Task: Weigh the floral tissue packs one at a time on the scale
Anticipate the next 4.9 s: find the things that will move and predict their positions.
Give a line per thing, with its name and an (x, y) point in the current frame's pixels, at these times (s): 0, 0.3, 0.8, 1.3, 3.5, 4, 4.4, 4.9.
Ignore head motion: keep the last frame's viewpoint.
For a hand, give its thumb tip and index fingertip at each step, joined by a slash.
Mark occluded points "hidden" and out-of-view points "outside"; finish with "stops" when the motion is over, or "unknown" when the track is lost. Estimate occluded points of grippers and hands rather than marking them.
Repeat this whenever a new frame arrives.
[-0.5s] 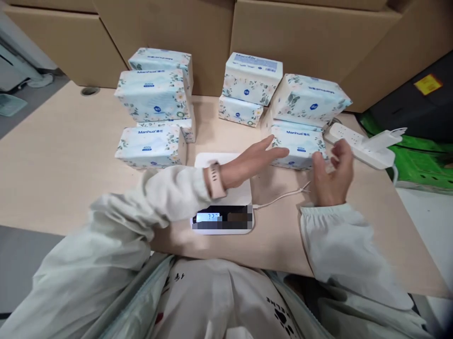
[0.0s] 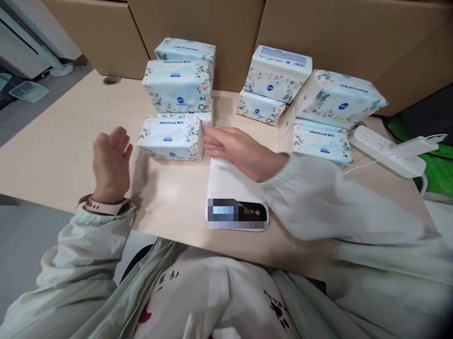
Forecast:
floral Manhua tissue pack: (172, 137) (171, 129) (249, 154) (249, 154) (350, 125) stops
floral Manhua tissue pack: (178, 86) (178, 86) (178, 86) (178, 86) (178, 86) (178, 86) (203, 87) (248, 160)
left hand: (108, 127)/(130, 134) (134, 146)/(166, 132) (192, 156)/(205, 141) (191, 152)/(201, 153) (317, 114)/(313, 125) unknown

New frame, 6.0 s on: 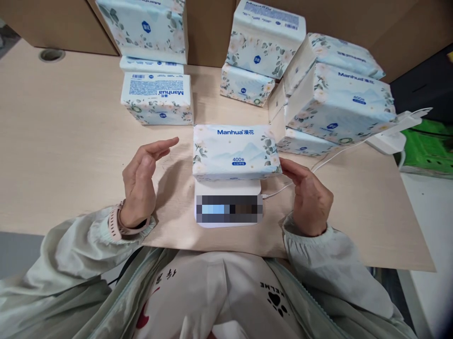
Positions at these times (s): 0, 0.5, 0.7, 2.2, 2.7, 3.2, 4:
floral Manhua tissue pack: (236, 152) (236, 152) (236, 152) (236, 75) (234, 90) stops
floral Manhua tissue pack: (158, 98) (158, 98) (158, 98) (158, 98) (158, 98) (152, 82) (238, 151)
left hand: (146, 151)/(170, 142) (146, 152)/(176, 155) (151, 154)/(178, 162) (201, 64)/(204, 75) (90, 55)/(103, 62) (77, 95)/(124, 96) (162, 145)/(181, 143)
right hand: (301, 176)/(281, 163) (303, 175)/(280, 163) (305, 176)/(279, 164) (258, 93)/(257, 74) (213, 99)/(209, 86) (194, 120)/(190, 84) (305, 167)/(282, 157)

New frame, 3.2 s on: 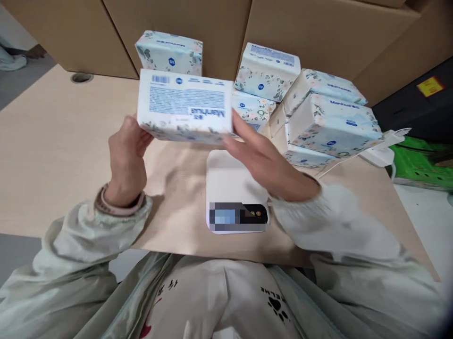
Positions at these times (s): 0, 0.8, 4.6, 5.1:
floral Manhua tissue pack: (185, 107) (254, 90) stops
floral Manhua tissue pack: (171, 54) (171, 54) (245, 164) (245, 164)
left hand: (133, 118)/(158, 116) (185, 156)/(199, 155) (196, 191)/(202, 151) (182, 184)/(195, 150)
right hand: (219, 137)/(212, 108) (309, 177)/(288, 168) (295, 196)/(284, 166) (311, 188)/(286, 170)

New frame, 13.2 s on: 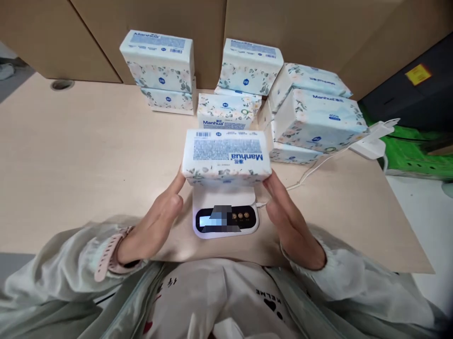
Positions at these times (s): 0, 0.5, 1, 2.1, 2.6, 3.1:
floral Manhua tissue pack: (228, 111) (228, 111) (228, 111) (228, 111) (228, 111) (223, 120)
floral Manhua tissue pack: (226, 156) (225, 163) (225, 163) (146, 121) (159, 112) (159, 112)
left hand: (178, 199)/(198, 161) (159, 191)/(170, 158) (151, 187)/(176, 164) (148, 148)/(131, 127) (162, 122)/(135, 96) (194, 118)/(201, 106)
right hand: (262, 204)/(266, 162) (291, 193)/(280, 170) (285, 193)/(271, 174) (177, 170)/(175, 128) (218, 134)/(216, 128) unknown

